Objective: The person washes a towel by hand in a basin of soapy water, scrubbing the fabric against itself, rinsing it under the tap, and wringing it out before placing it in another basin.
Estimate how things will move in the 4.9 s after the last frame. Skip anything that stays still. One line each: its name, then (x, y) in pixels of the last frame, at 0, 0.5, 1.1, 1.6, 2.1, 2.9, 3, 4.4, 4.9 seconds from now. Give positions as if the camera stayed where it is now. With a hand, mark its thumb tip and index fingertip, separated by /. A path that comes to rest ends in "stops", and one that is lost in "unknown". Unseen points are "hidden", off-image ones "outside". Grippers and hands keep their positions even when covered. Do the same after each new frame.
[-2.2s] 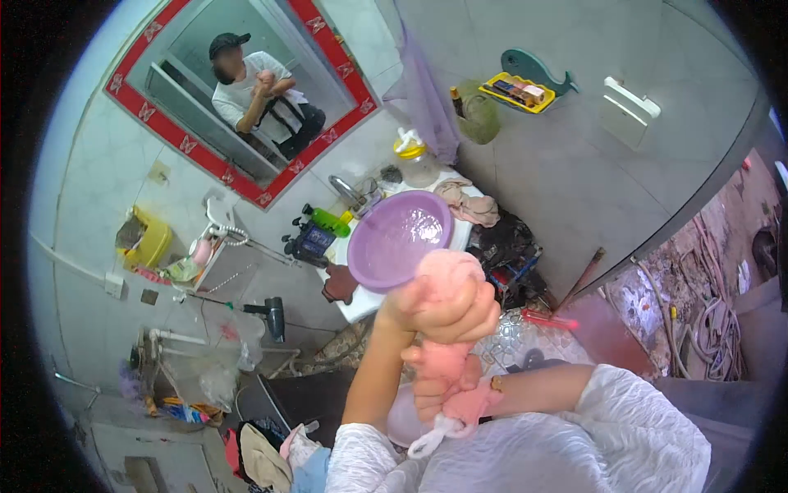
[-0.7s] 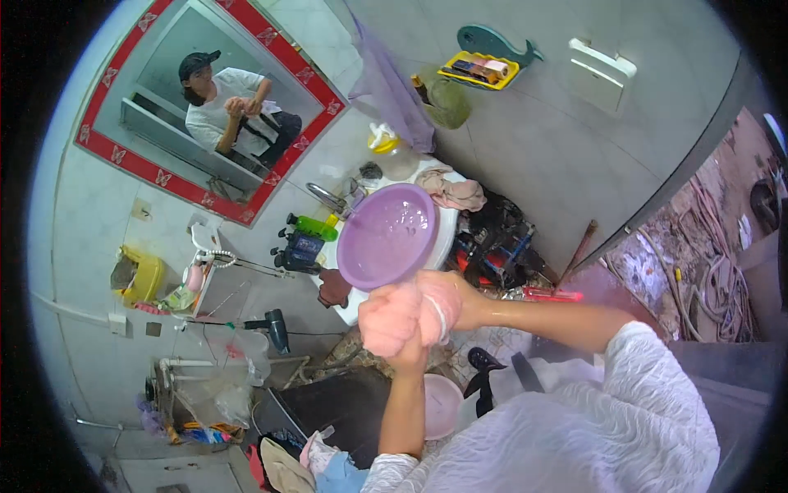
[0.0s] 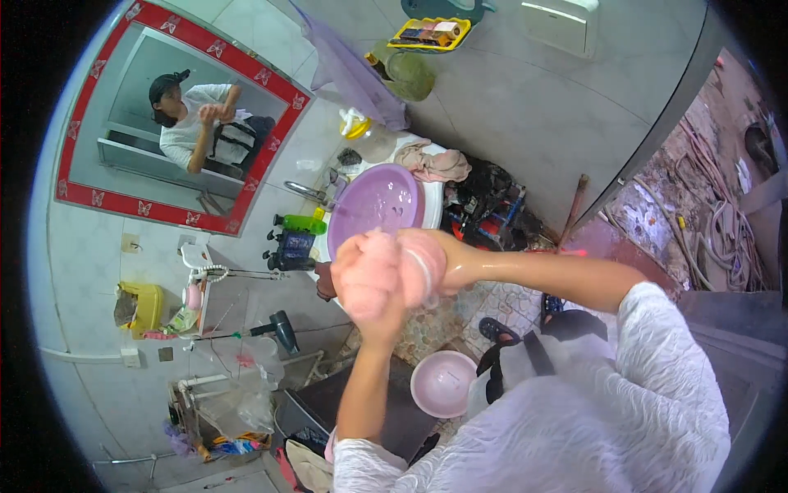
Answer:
pink towel with white trim: (392, 271) (409, 272) (384, 296) (428, 342) (469, 327) (477, 307) (477, 309) (491, 310) (481, 317)
left hand: (397, 272)/(380, 248) (363, 268)/(378, 245) (345, 304)/(345, 282) (388, 300)/(393, 314) (468, 275)/(459, 286) (470, 307)/(469, 297) (470, 309)/(471, 299) (488, 306)/(478, 305) (457, 314)/(469, 301)
right hand: (416, 298)/(399, 256) (442, 283)/(427, 246) (429, 306)/(416, 291) (478, 371)/(472, 367) (490, 353)/(477, 344) (501, 302)/(490, 291) (500, 303)/(489, 295) (521, 297)/(505, 286) (503, 312)/(489, 296)

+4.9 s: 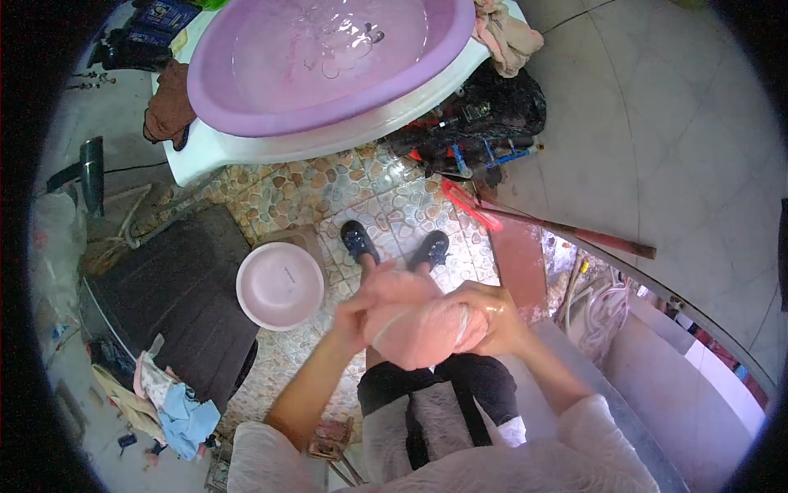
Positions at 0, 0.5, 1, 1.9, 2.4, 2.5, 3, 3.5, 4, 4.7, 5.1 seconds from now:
pink towel with white trim: (414, 320) (411, 376) (409, 339) (398, 329) (326, 358) (353, 355) (336, 319) (250, 368) (241, 421) (378, 441) (283, 377)
left hand: (373, 288)/(395, 264) (427, 342)/(437, 352) (382, 352)/(411, 316) (367, 339)/(370, 298) (303, 379)/(306, 321) (329, 377)/(331, 318) (305, 359)/(300, 301) (263, 380)/(231, 336) (198, 378)/(227, 330) (398, 348)/(434, 316) (201, 387)/(165, 365)
right hand: (457, 339)/(451, 300) (465, 358)/(448, 351) (461, 320)/(447, 320) (447, 323)/(437, 306) (382, 345)/(381, 330) (416, 341)/(421, 329) (381, 310)/(376, 293) (245, 352)/(236, 345) (222, 479)/outside (361, 479)/outside (368, 376)/(369, 354)

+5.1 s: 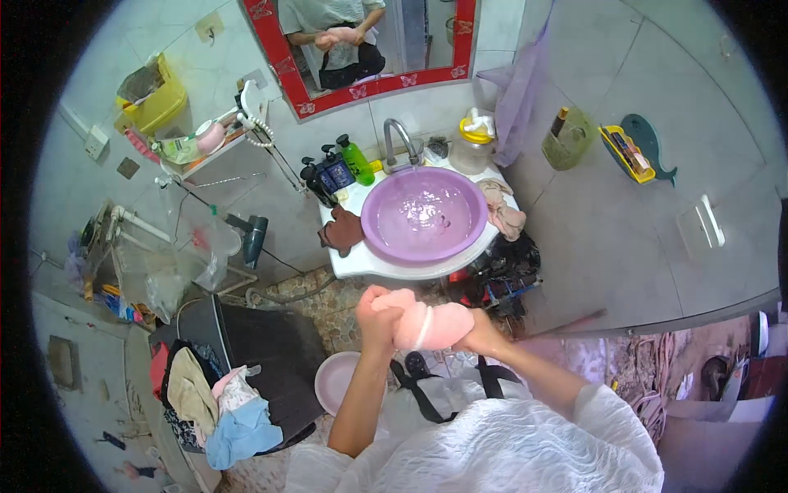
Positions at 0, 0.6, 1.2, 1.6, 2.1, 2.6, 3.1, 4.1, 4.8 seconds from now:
pink towel with white trim: (425, 323) (416, 292) (438, 232) (413, 197) (423, 211) (426, 219) (434, 220) (422, 213) (406, 222)
left hand: (399, 311)/(391, 299) (385, 219)/(393, 209) (406, 238)/(408, 242) (429, 208)/(414, 192) (423, 210)/(416, 207) (415, 199)/(423, 200) (441, 232)/(426, 220) (436, 233)/(430, 214) (389, 218)/(386, 222)
right hand: (451, 341)/(453, 333) (438, 291)/(400, 284) (458, 229)/(458, 210) (427, 168)/(418, 152) (432, 196)/(429, 181) (446, 210)/(441, 208) (431, 214)/(441, 198) (462, 230)/(466, 225) (427, 246)/(424, 215)

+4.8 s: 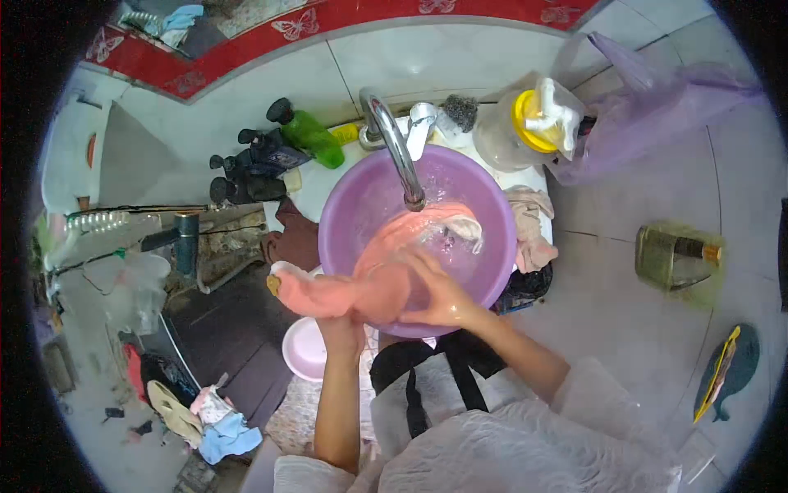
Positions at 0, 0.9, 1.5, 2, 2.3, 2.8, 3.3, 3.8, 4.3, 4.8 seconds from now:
pink towel with white trim: (376, 277) (368, 292) (341, 283) (385, 271) (420, 317) (438, 416) (463, 418) (416, 238) (386, 234) (384, 262)
left hand: (346, 290)/(342, 285) (351, 297)/(366, 289) (334, 302)/(303, 265) (339, 326)/(323, 283) (347, 372)/(355, 342) (168, 439)/(106, 361) (344, 188)/(416, 246) (425, 268)/(409, 195) (397, 279)/(360, 218) (395, 354)/(379, 221)
right hand: (404, 310)/(406, 254) (402, 318)/(388, 285) (410, 288)/(403, 253) (465, 255)/(450, 224) (502, 309)/(486, 283) (668, 300)/(687, 271) (582, 403)/(602, 367) (504, 287)/(447, 182) (416, 316)/(395, 244) (417, 314)/(391, 246)

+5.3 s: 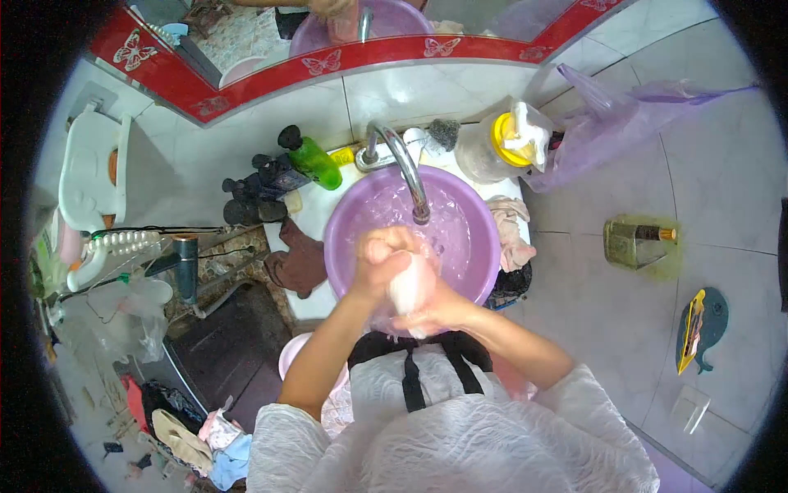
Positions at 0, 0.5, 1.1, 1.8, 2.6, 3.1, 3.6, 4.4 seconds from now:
pink towel with white trim: (406, 277) (414, 259) (414, 258) (443, 278) (414, 257) (418, 302) (417, 278) (419, 250)
left hand: (411, 264)/(402, 255) (391, 232)/(392, 233) (367, 229)/(380, 224) (444, 275)/(461, 257) (391, 263)/(379, 266) (379, 255)/(411, 272) (386, 252)/(393, 270) (377, 224)/(385, 246)
right hand: (402, 323)/(390, 271) (397, 260)/(405, 254) (425, 279)/(410, 261) (443, 299)/(414, 304) (370, 304)/(373, 280) (405, 307)/(394, 309) (390, 314)/(385, 315) (364, 262)/(371, 246)

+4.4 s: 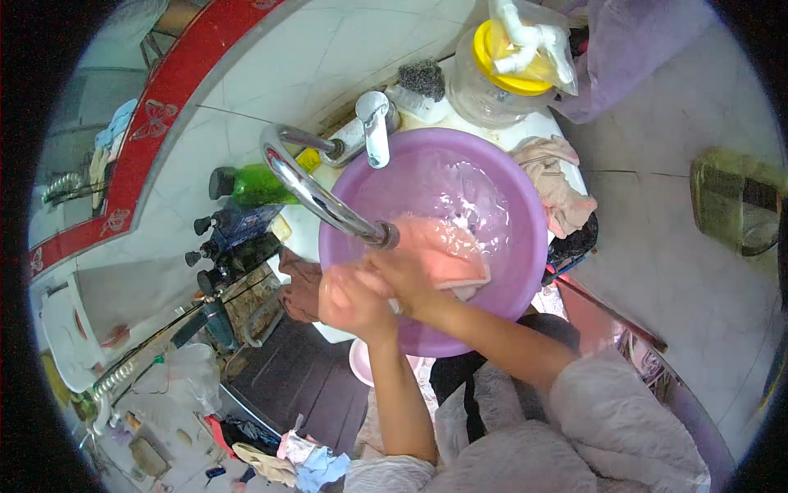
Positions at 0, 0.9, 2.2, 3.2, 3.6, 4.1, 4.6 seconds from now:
pink towel with white trim: (419, 259) (461, 292) (465, 362) (365, 378) (330, 399) (334, 366) (338, 365)
left hand: (332, 263)/(358, 281) (481, 279)/(449, 269) (506, 331)/(503, 315) (384, 391)/(372, 388) (321, 373)/(308, 382) (373, 337)/(359, 345) (386, 369)/(336, 341)
right hand: (362, 286)/(363, 265) (468, 321)/(477, 310) (475, 371)/(449, 358) (445, 373)/(420, 372) (401, 390)/(396, 379) (373, 358)/(373, 345) (395, 386)/(361, 356)

